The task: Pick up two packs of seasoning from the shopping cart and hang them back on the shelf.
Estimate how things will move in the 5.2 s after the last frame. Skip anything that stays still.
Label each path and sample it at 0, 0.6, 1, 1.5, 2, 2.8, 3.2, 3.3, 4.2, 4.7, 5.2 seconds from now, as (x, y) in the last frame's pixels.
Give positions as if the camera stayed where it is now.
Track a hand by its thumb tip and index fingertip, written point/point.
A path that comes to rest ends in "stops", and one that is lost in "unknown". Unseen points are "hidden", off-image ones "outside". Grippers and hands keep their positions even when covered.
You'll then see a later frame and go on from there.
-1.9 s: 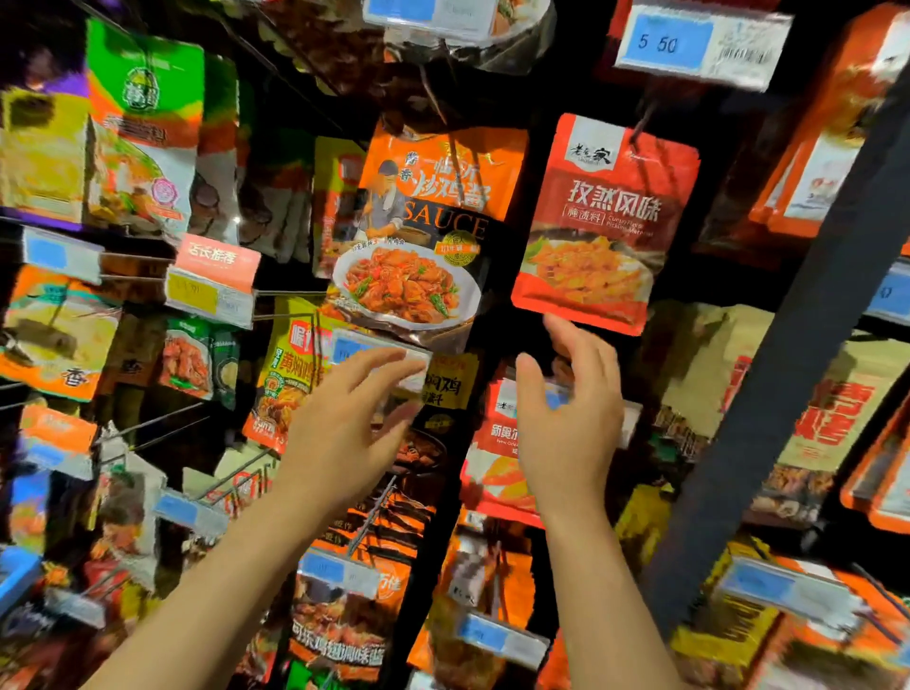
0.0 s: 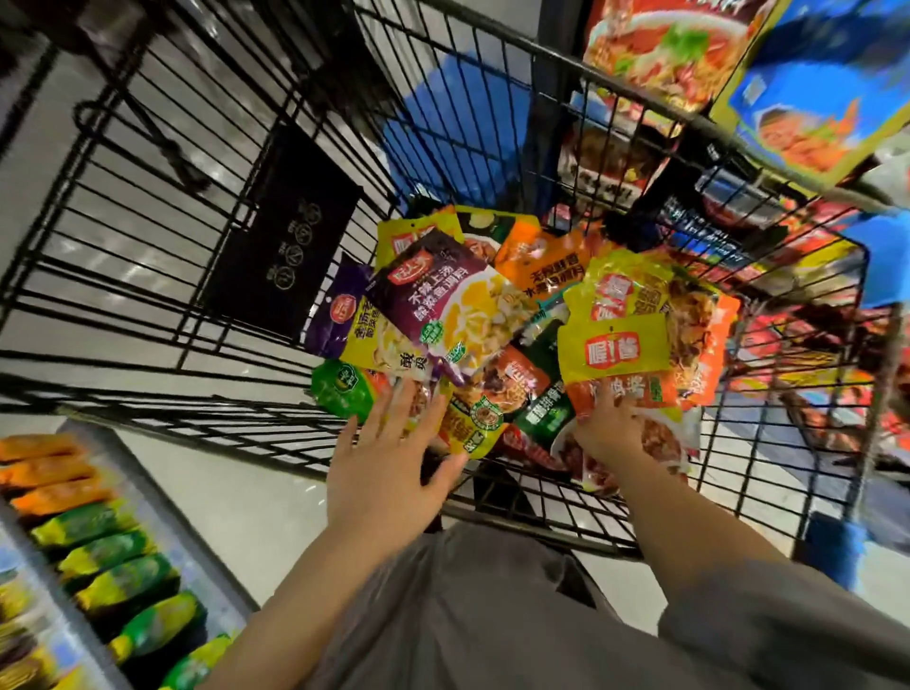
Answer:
yellow and red stir-fry chicken sauce packet: (620, 387) (578, 319) (499, 321) (505, 319) (470, 316) hidden hidden hidden hidden hidden hidden
yellow braised chicken sauce packet: (668, 316) (668, 316) (668, 316) (654, 313) (539, 295) (495, 319) (507, 316) (505, 315) (558, 292) hidden hidden
yellow braised chicken sauce packet: hidden hidden hidden hidden (645, 321) (645, 321) (645, 322) (645, 321) (498, 290) (517, 309) (528, 300)
left hand: (471, 449)/(444, 383) (500, 288)/(507, 287) (461, 320)/(454, 285) (467, 308)/(464, 279) (458, 266)/(461, 279) (473, 344)/(442, 306) (469, 338)/(434, 302) (467, 334)/(432, 300) (439, 294)/(444, 322) (496, 320)/(459, 293) (488, 324)/(475, 275)
right hand: (568, 427)/(610, 384) (546, 324)/(555, 319) (579, 334)/(599, 302) (613, 340)/(613, 323) (492, 296)/(496, 291) (535, 319)/(572, 304) (593, 358)/(623, 339) (607, 362)/(627, 340) (494, 303)/(506, 282) (523, 341)/(573, 321) (546, 320)/(596, 301)

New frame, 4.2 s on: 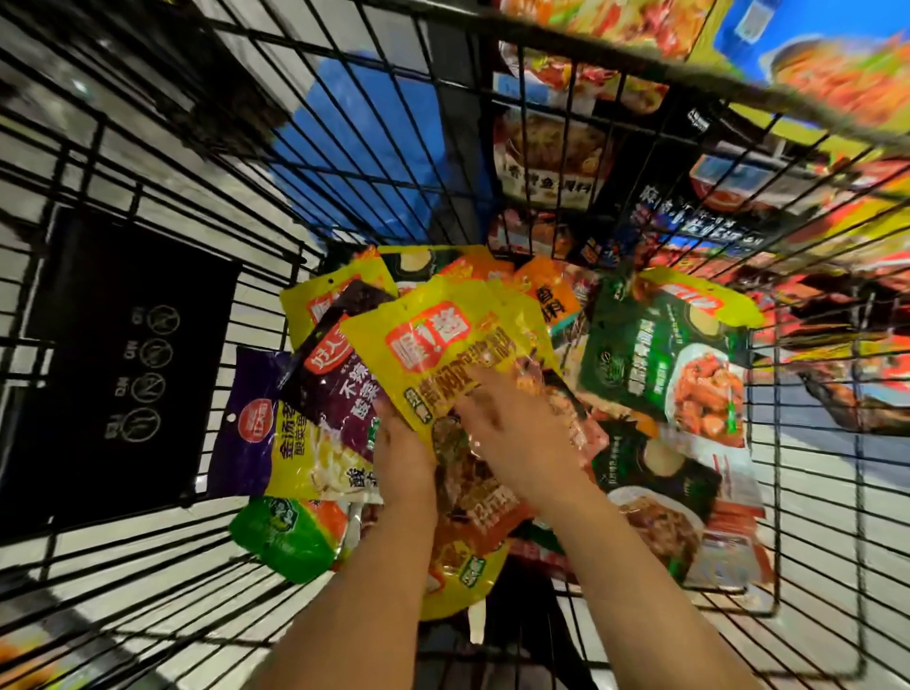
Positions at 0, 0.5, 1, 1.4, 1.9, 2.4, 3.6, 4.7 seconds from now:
yellow braised chicken sauce packet: (452, 403) (489, 410) (508, 418) hidden hidden hidden hidden hidden
left hand: (373, 391)/(394, 413) (461, 412)/(403, 378) (451, 432)/(416, 362) (487, 494)/(389, 341) unknown
right hand: (453, 399)/(462, 357) (506, 434)/(564, 381) (533, 417)/(593, 358) (580, 548)/(669, 381) unknown

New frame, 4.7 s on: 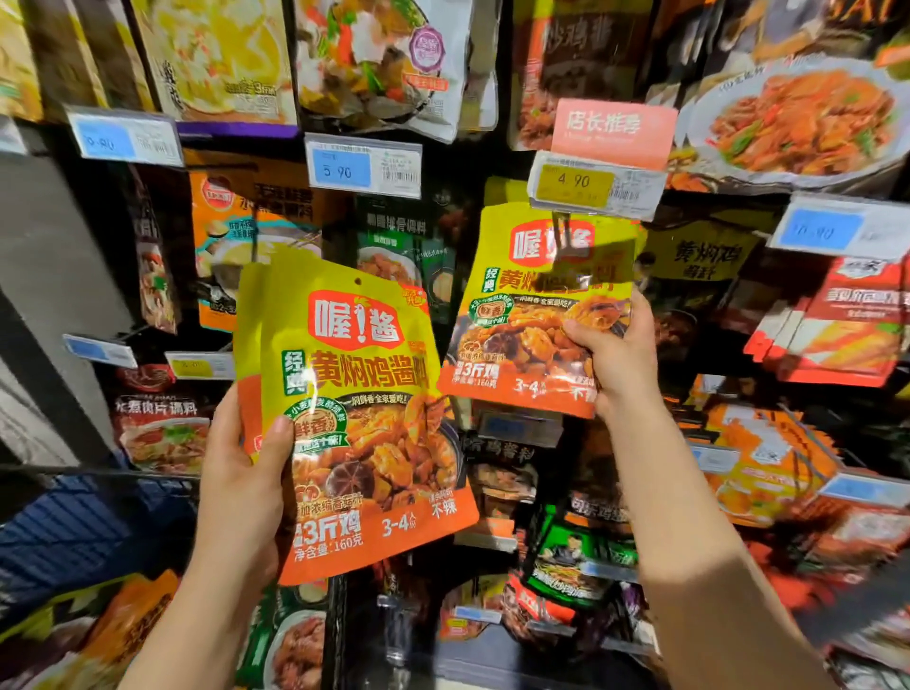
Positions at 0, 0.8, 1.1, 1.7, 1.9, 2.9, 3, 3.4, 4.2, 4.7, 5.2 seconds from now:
yellow and red stir-fry chicken sauce packet: (253, 391) (313, 385) (368, 434) (335, 446) (338, 441) (410, 387) (461, 349) (661, 97) outside outside outside
yellow braised chicken sauce packet: (370, 415) (441, 426) (514, 429) (544, 339) (544, 344) (531, 273) stops
yellow braised chicken sauce packet: (540, 309) (549, 277) (549, 277) hidden hidden hidden hidden hidden hidden hidden hidden
left hand: (281, 408)/(268, 367) (353, 427)/(332, 376) (378, 441)/(340, 385) (290, 451)/(265, 399) (294, 442)/(270, 396) (356, 384)/(338, 317) (403, 351)/(374, 282) (462, 125)/(458, 72) (423, 167)/(415, 121) stops
right hand: (561, 324)/(610, 289) (466, 455)/(509, 378) (545, 456)/(595, 384) (572, 366)/(623, 312) (574, 370)/(623, 317) (564, 349)/(591, 323) (554, 354)/(582, 312) (685, 175)/(841, 31) outside outside outside

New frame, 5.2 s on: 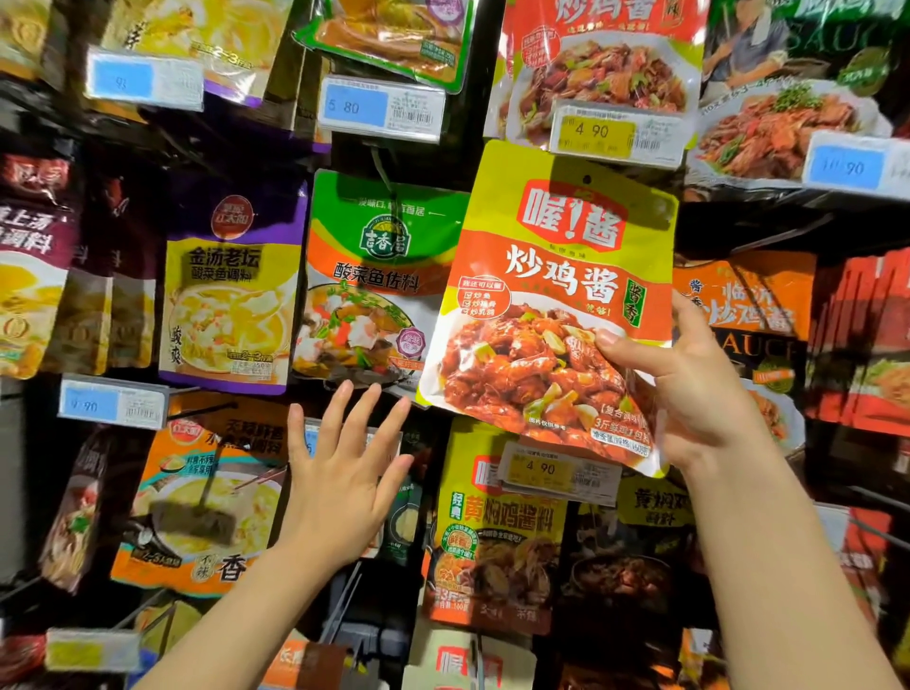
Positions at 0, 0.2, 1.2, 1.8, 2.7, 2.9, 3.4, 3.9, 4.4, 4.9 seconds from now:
yellow and red stir-fry chicken sauce packet: (555, 306) (558, 290) (543, 316) (516, 318) hidden hidden hidden hidden hidden hidden
left hand: (403, 446)/(398, 397) (403, 448)/(396, 400) (402, 449)/(397, 402) (348, 509)/(357, 461) outside outside outside outside outside outside
right hand: (594, 336)/(630, 282) (593, 326)/(636, 271) (564, 340)/(597, 301) (560, 359)/(551, 340) outside outside outside outside outside outside

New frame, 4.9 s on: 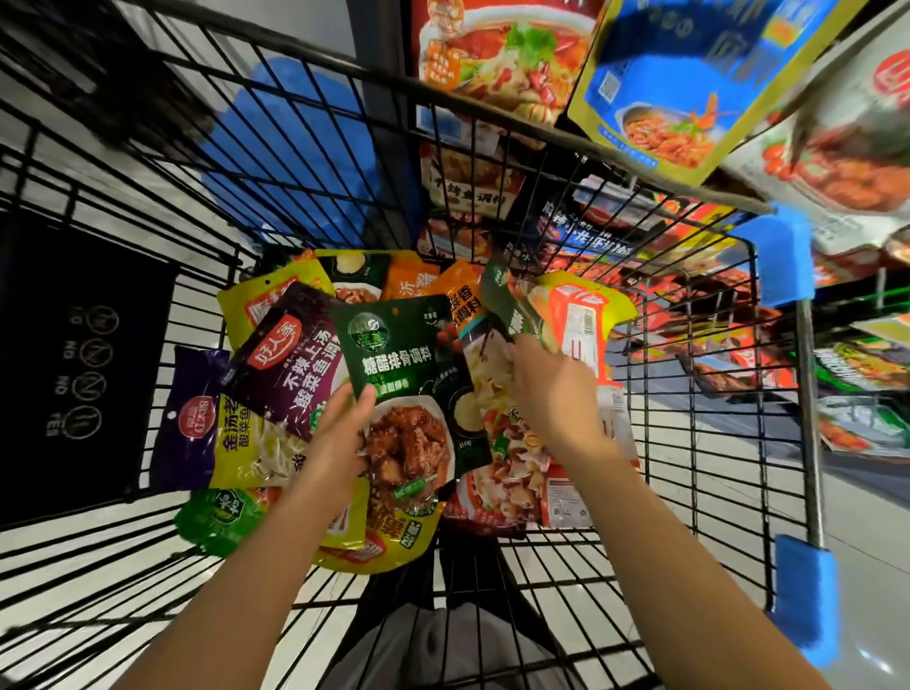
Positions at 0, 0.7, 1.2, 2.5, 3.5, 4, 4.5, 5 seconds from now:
green sweet and sour rib seasoning packet: (409, 398) (408, 461) hidden hidden hidden hidden hidden hidden
green sweet and sour rib seasoning packet: (515, 313) (415, 379) (361, 390) (342, 368) (300, 340) (506, 172) hidden hidden
orange boiled fish seasoning packet: (476, 327) (476, 327) (456, 350) (402, 408) (397, 477) hidden hidden hidden
left hand: (377, 378)/(361, 371) (407, 419)/(361, 368) (345, 408)/(304, 363) (372, 393)/(344, 359) (360, 399)/(342, 349) (599, 394)/(568, 259) unknown
right hand: (528, 373)/(528, 369) (446, 398)/(474, 350) (469, 357)/(496, 317) (437, 417)/(472, 380) (495, 448)/(572, 348) (877, 601)/outside unknown

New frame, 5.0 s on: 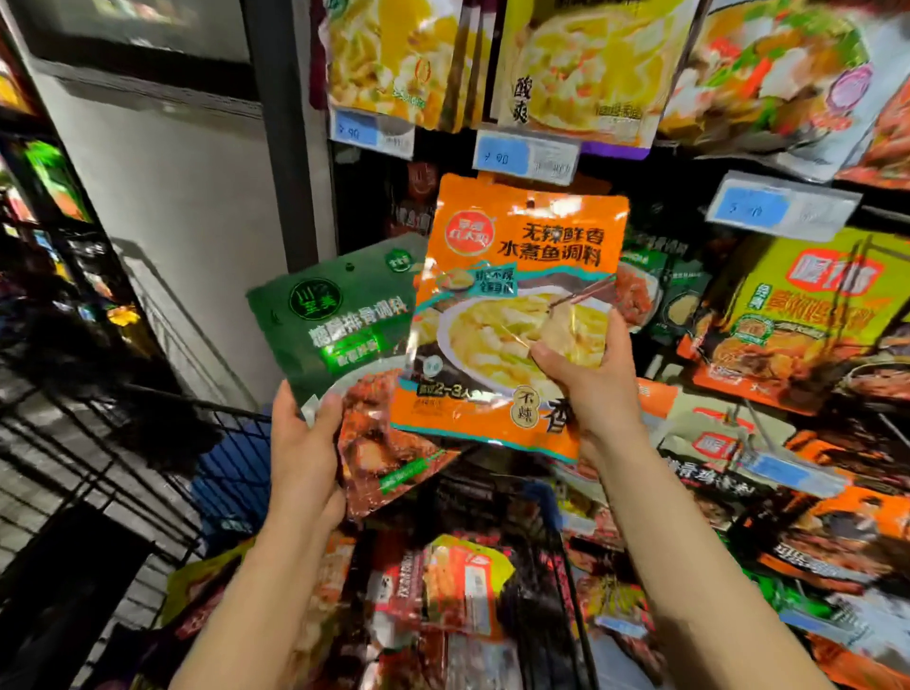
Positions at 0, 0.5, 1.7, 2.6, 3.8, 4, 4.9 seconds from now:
green sweet and sour rib seasoning packet: (353, 381) (343, 359) (234, 330) (551, 418) (531, 403) (512, 414) (693, 435)
green sweet and sour rib seasoning packet: (363, 370) (355, 346) (342, 394) (726, 419) (680, 294) (668, 290) (715, 280)
orange boiled fish seasoning packet: (509, 316) (507, 279) (527, 261) (530, 248) stops
left hand: (339, 390)/(330, 365) (332, 363)/(322, 337) (291, 412)/(281, 376) (530, 410)/(534, 378) (480, 402)/(498, 380) (462, 417)/(469, 391) (639, 432)/(653, 411)
right hand: (535, 336)/(599, 292) (518, 306)/(582, 266) (545, 296)/(605, 260) (709, 464)/(770, 413) (699, 326)/(744, 294) (707, 313)/(724, 283) (760, 459)/(781, 400)

